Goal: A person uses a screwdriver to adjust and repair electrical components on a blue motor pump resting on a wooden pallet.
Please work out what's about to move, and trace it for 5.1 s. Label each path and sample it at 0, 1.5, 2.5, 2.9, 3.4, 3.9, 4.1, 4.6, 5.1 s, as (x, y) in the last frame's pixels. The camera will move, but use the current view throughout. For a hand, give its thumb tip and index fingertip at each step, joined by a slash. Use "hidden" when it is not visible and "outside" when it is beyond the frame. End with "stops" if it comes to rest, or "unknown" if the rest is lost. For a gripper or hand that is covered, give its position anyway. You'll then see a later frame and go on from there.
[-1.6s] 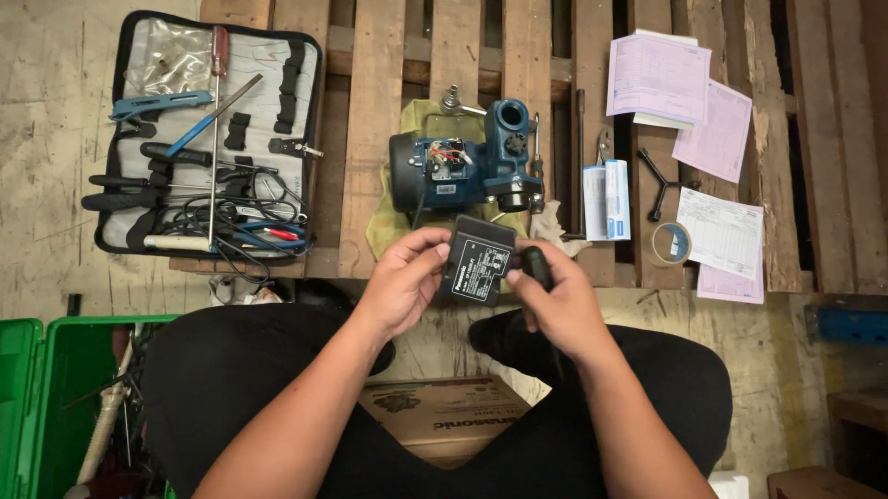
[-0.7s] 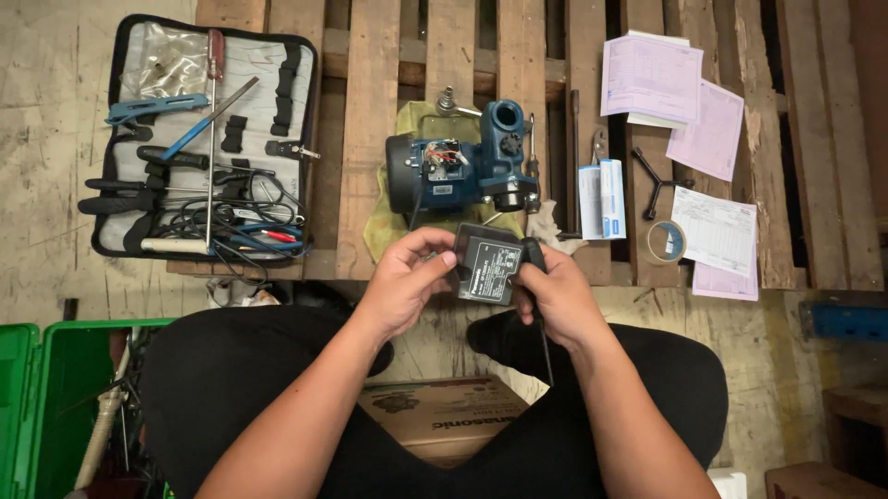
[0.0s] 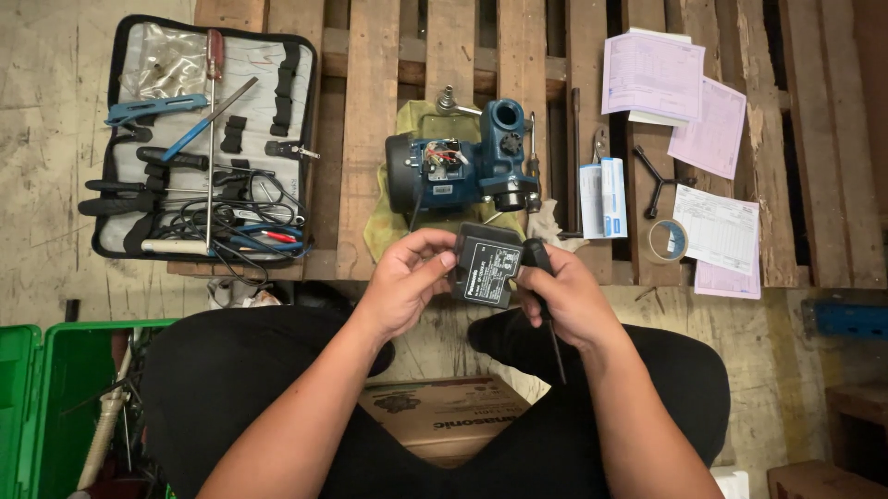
black plastic terminal cover with label: (487, 266) (482, 268) (474, 265) (459, 260) (405, 224) (415, 229) (426, 233) (455, 233) (465, 247)
long black-handled screwdriver: (547, 308) (540, 302) (532, 299) (529, 298) (489, 262) (481, 260) (500, 265) (488, 292) (471, 321)
left hand: (453, 254)/(458, 237) (449, 256)/(452, 249) (445, 252)/(448, 246) (431, 250)/(437, 240) (372, 220)/(374, 213) (385, 222)/(387, 217) (398, 230)/(402, 222) (438, 245)/(443, 230) (480, 280)/(490, 262)
right hand: (513, 272)/(517, 274) (499, 271)/(499, 274) (488, 271)/(498, 283) (492, 273)/(496, 278) (470, 267)/(484, 267) (463, 267)/(474, 261) (480, 278)/(491, 269) (481, 227)/(470, 244) (500, 234)/(463, 240)

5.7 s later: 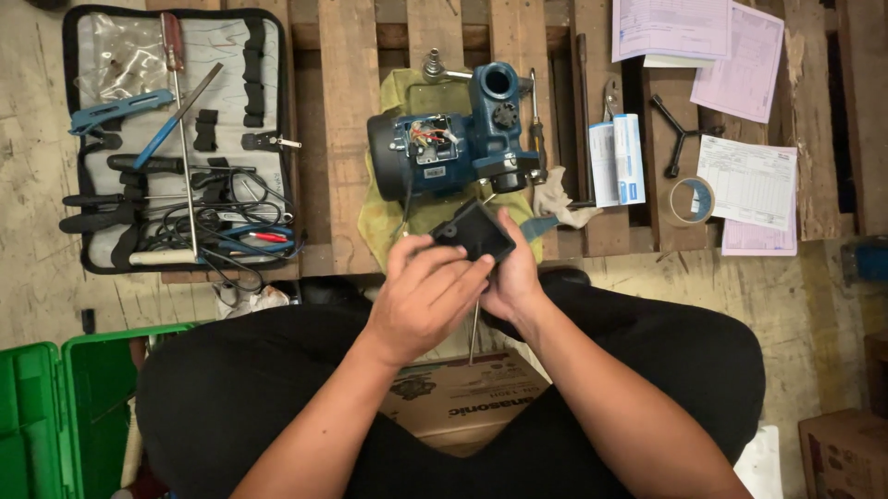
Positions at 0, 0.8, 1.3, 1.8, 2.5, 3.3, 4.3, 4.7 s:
black plastic terminal cover with label: (472, 236) (439, 221) (387, 204) (365, 204) (334, 185) (340, 190) (325, 214) (306, 322)
long black-handled screwdriver: (476, 313) (488, 296) (502, 283) (440, 335) (433, 363) (451, 365) (501, 328) (510, 329)
left hand: (487, 278)/(491, 261) (439, 247)/(423, 215) (372, 223)/(349, 190) (340, 216)/(320, 190) (299, 196)/(293, 181) (307, 198)/(297, 181) (277, 200)/(276, 208) (255, 309)/(242, 300)
right hand: (500, 213)/(459, 223) (487, 209)/(455, 259) (481, 210)/(468, 264) (433, 345)/(434, 351) (393, 354)/(387, 349) (398, 356)/(412, 354) (479, 312)/(496, 318) (493, 309)/(506, 291)

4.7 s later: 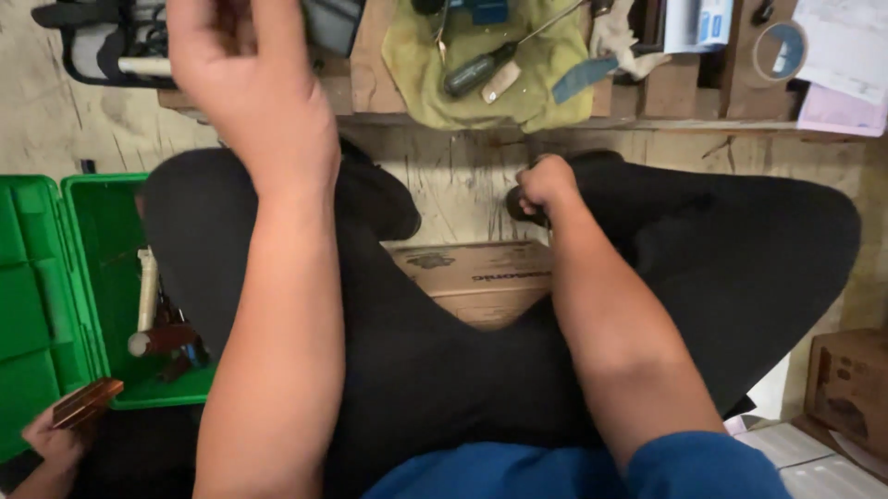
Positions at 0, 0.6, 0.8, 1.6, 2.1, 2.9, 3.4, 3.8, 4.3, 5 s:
black plastic terminal cover with label: (333, 25) (471, 27) hidden hidden hidden (441, 157) (440, 168) (456, 192) (456, 205) (459, 220)
long black-handled screwdriver: (538, 205) hidden hidden hidden (467, 169) (518, 85) (706, 62) (779, 53) (687, 30) (608, 16)
left hand: outside (447, 33)/(460, 13) (493, 189)/(485, 179) (470, 219)/(466, 221) (458, 128)/(441, 117) (458, 135)/(445, 129) (457, 157)/(444, 147) (490, 167)/(460, 159) (458, 183)/(442, 181) (477, 193)/(448, 204)
right hand: (523, 179)/(538, 165) (467, 147)/(473, 156) (460, 143)/(466, 154) (449, 137)/(458, 151) (464, 186)/(478, 200) (497, 88)/(503, 85) (680, 35)/(683, 35) (745, 37)/(758, 31) (667, 24)/(674, 27) (595, 66)/(589, 58)

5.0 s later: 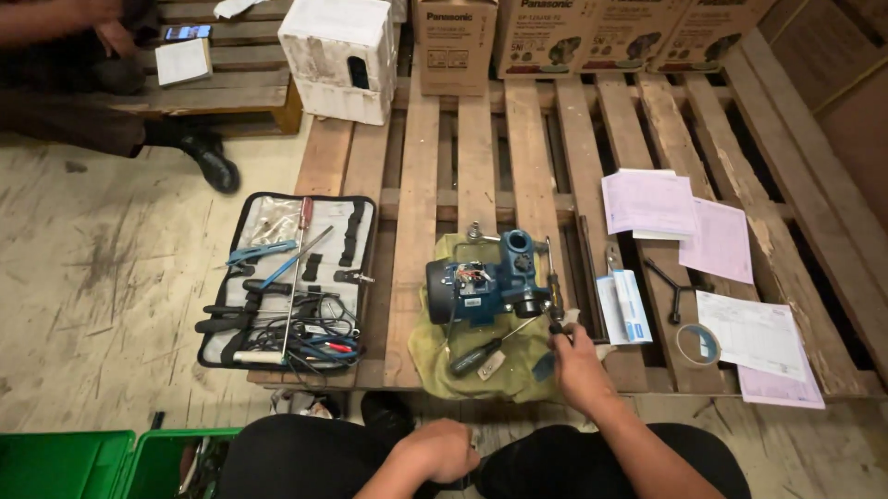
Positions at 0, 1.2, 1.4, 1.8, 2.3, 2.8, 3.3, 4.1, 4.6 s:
black plastic terminal cover with label: (459, 480) (454, 461) (455, 460) (457, 461) (457, 460) hidden hidden (495, 416) (479, 396)
left hand: (473, 455)/(451, 464) (465, 439)/(449, 444) (463, 439)/(448, 445) (465, 438)/(449, 446) (466, 438)/(451, 445) (467, 439)/(450, 437) (482, 394)/(469, 407) (482, 384)/(486, 398) (462, 361)/(471, 370)
right hand: (556, 355)/(552, 348) (556, 373)/(544, 356) (555, 375)/(545, 352) (557, 379)/(545, 352) (557, 380)/(546, 348) (549, 375)/(550, 347) (553, 350)/(562, 335) (502, 426)/(499, 362) (490, 408)/(485, 351)

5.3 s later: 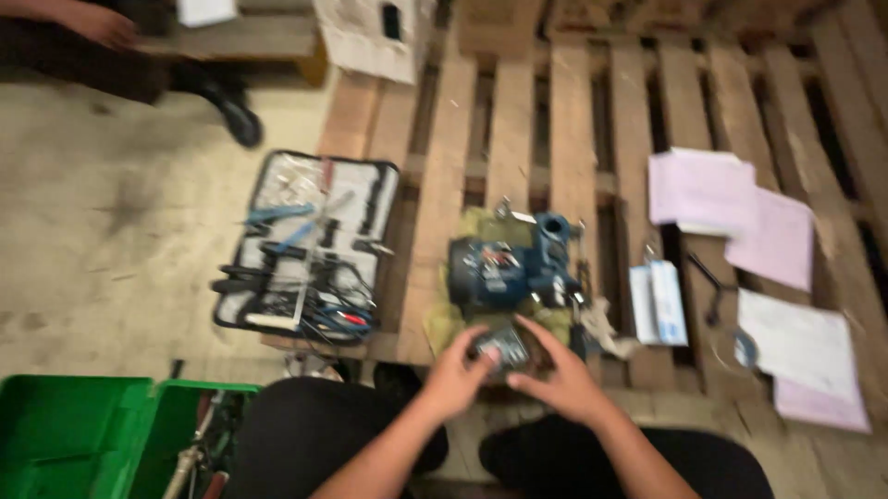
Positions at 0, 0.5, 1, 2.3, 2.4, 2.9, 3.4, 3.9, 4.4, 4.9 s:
black plastic terminal cover with label: (502, 349) (506, 349) (509, 344) (518, 346) stops
left hand: (494, 353)/(487, 329) (507, 382)/(488, 326) (499, 376)/(489, 318) (504, 372)/(489, 316) stops
right hand: (510, 379)/(519, 320) (520, 374)/(526, 322) (531, 374)/(535, 312) (521, 374)/(540, 324) stops

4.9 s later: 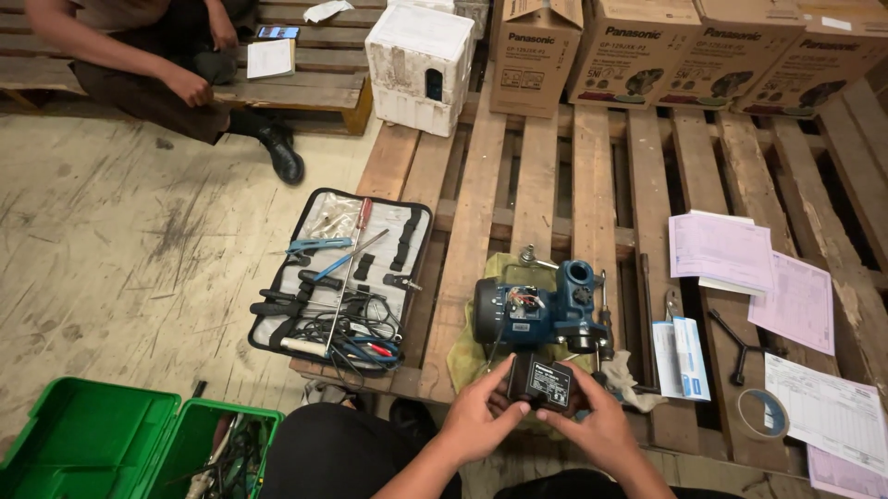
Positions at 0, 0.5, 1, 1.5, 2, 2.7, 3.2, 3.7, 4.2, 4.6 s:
black plastic terminal cover with label: (541, 383) (541, 382) (536, 388) (533, 386) (588, 446) (633, 452) (589, 427) (579, 424) (596, 310) (538, 273)
left hand: (525, 404)/(513, 351) (526, 402)/(513, 350) (524, 413)/(509, 358) (518, 411)/(516, 352) (577, 493)/(572, 410) (516, 337)/(504, 311) (510, 328)/(510, 285) (510, 330)/(515, 287) (490, 302)/(486, 274) (514, 302)/(498, 249)
right hand: (539, 413)/(557, 364) (540, 413)/(557, 366) (535, 420)/(547, 372) (546, 416)/(554, 349) outside/(594, 416) (633, 484)/(641, 433) (593, 443)/(604, 414) (582, 441)/(596, 412) (611, 326)/(599, 302) (546, 301)/(547, 250)

